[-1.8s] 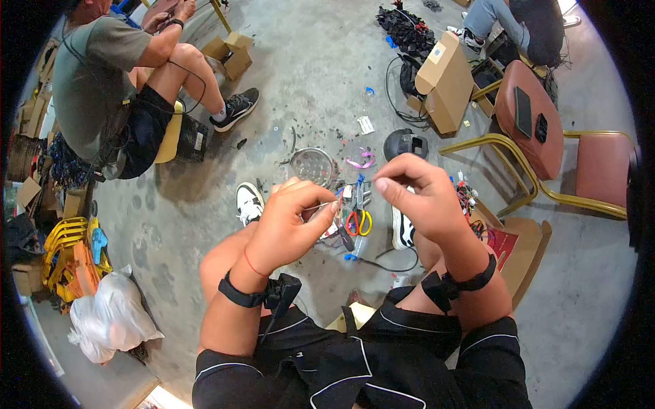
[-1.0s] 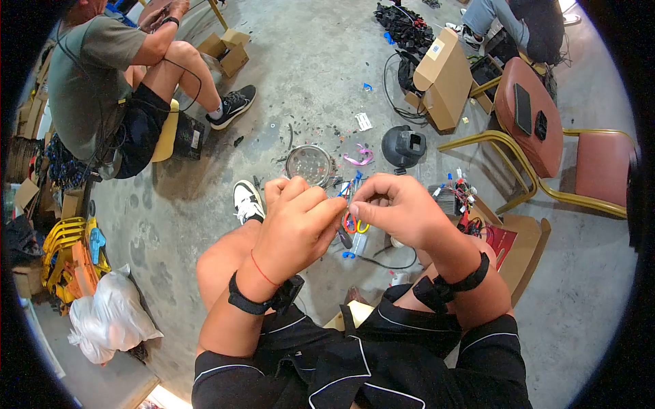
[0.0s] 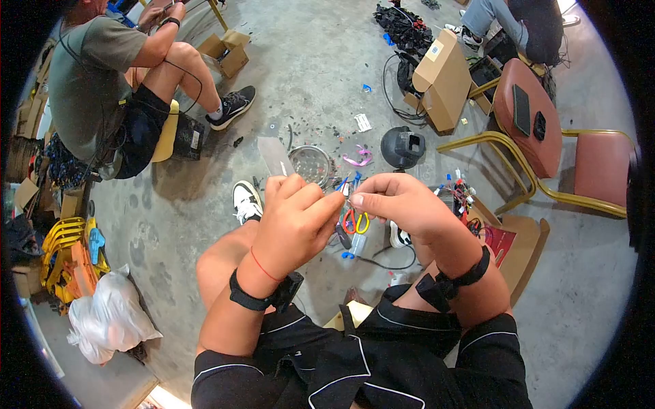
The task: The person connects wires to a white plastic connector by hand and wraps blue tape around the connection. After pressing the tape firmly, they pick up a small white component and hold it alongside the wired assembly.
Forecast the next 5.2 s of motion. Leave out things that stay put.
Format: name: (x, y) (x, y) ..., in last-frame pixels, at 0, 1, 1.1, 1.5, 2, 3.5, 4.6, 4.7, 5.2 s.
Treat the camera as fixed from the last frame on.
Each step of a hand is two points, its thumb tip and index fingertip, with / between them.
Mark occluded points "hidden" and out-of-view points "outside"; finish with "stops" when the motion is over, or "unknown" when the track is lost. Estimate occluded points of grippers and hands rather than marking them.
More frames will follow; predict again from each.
white plastic connector with short colored wires: (346, 198) (340, 192) (340, 191) (347, 196) (338, 219) (340, 194) (340, 193) (340, 194) (346, 197)
thin flat silvery-white plate: (275, 161) (270, 169) (263, 168) (289, 202) (324, 248) hidden (254, 168) (251, 165) (275, 199)
left hand: (334, 208)/(339, 200) (328, 206)/(331, 196) (328, 205)/(331, 194) (330, 214)/(342, 198) (334, 222)/(341, 221) (329, 210)/(333, 198) (327, 211)/(333, 198) (326, 211)/(334, 198) (329, 217)/(340, 200)
right hand: (353, 199)/(352, 206) (358, 190)/(357, 196) (355, 194)/(352, 205) (350, 199)/(349, 202) (352, 212)/(347, 202) (356, 189)/(355, 199) (362, 184)/(356, 202) (352, 197)/(352, 214) (352, 206)/(350, 205)

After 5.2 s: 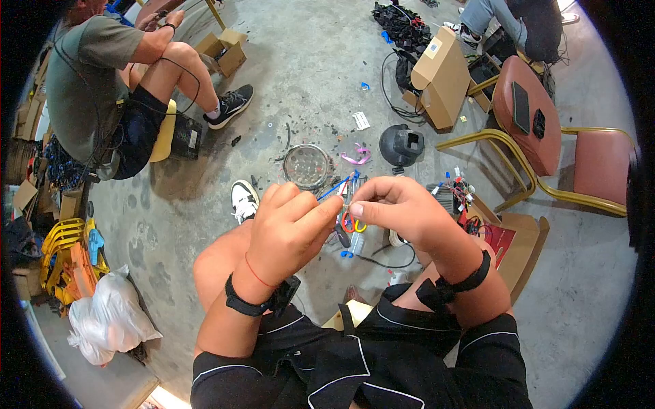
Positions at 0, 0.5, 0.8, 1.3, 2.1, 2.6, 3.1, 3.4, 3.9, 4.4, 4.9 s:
white plastic connector with short colored wires: (345, 198) (345, 209) (339, 228) (338, 196) (347, 234) (339, 196) (346, 204) (341, 232) (337, 195) (349, 206) (341, 203)
thin flat silvery-white plate: (273, 201) (300, 236) (316, 256) (256, 177) (329, 249) (250, 168) (272, 186) (286, 198) (254, 173) (283, 192) (311, 211)
left hand: (328, 218)/(339, 202) (336, 220)/(341, 206) (333, 226)/(337, 226) (323, 211)/(331, 198) (338, 229)/(348, 231) (324, 214)/(331, 200) (331, 217)/(336, 203) (334, 225)/(343, 224) (322, 220)/(333, 200) (339, 219)/(344, 204) (330, 214)/(331, 211)
right hand: (351, 208)/(348, 206) (351, 211)/(351, 201) (351, 221)/(346, 212) (354, 193)/(348, 211) (357, 214)/(350, 202) (354, 192)/(351, 210) (352, 208)/(354, 199) (356, 224)/(351, 215) (361, 194)/(353, 214) (357, 203)/(355, 207) (365, 197)/(364, 186)

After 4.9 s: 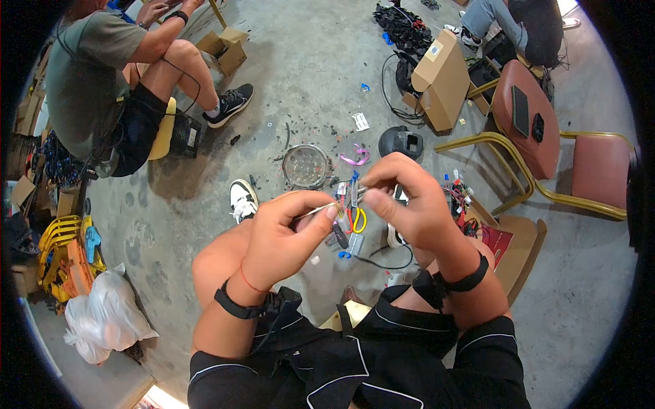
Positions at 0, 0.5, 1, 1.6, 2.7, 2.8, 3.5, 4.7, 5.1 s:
white plastic connector with short colored wires: (343, 203) (341, 199) (349, 209) (342, 206) (333, 202) (332, 202) (345, 207) (343, 208) (347, 218)
thin flat silvery-white plate: (312, 212) (260, 190) (279, 192) hidden hidden hidden hidden (273, 199) (274, 202)
left hand: (332, 215)/(332, 212) (326, 216)/(338, 199) (338, 221)/(343, 202) (336, 218)/(335, 208) (331, 211)/(324, 213) (329, 209)/(323, 210) (339, 215)/(333, 211) (340, 220)/(336, 212) (341, 232)/(341, 220)
right hand: (367, 198)/(366, 187) (353, 201)/(350, 199) (357, 214)/(357, 206) (366, 194)/(361, 180) (346, 221)/(341, 203) (346, 224)/(338, 203) (359, 204)/(347, 200) (349, 206)/(339, 204) (353, 212)/(346, 215)

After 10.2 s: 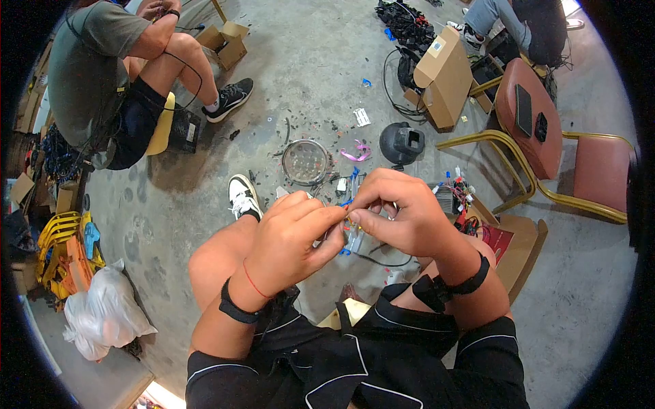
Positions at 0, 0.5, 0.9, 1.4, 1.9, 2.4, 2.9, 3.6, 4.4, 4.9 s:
right hand: (356, 218)/(358, 210) (357, 226)/(357, 218) (356, 226)/(356, 219) (353, 221)/(353, 218) (351, 223)/(355, 216) (350, 223)/(352, 214) (352, 224)/(350, 211) (351, 222)/(348, 199) (354, 221)/(350, 206) (352, 224)/(350, 213)

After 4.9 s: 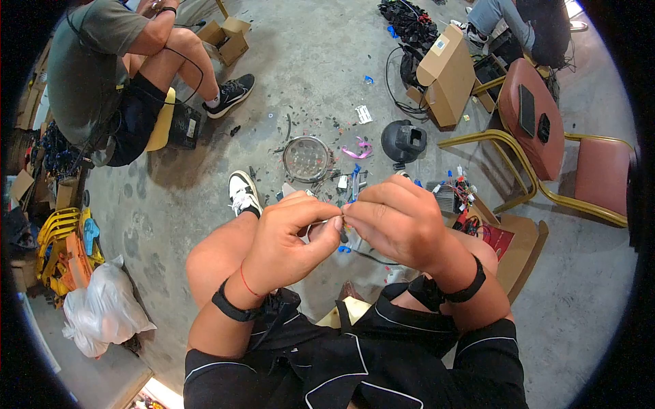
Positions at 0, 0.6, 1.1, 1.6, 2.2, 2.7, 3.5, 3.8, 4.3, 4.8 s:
thin flat silvery-white plate: (289, 191) (286, 189) (292, 191) (294, 192) (297, 194) (297, 197) (285, 180) (282, 176) (288, 178) (293, 181)
left hand: (339, 227)/(340, 218) (336, 223)/(341, 216) (340, 230)/(340, 223) (339, 229)/(339, 222) (341, 231)/(342, 223) (340, 234)/(344, 231) (336, 226)/(336, 220) (332, 221)/(335, 214) (331, 216)/(334, 209) (338, 224)/(338, 215)
right hand: (355, 224)/(353, 212) (353, 225)/(351, 207) (358, 229)/(354, 218) (353, 229)/(351, 217) (357, 233)/(353, 220) (359, 240)/(353, 228) (354, 226)/(354, 215) (351, 217)/(355, 211) (355, 214)/(357, 199) (355, 224)/(353, 213)

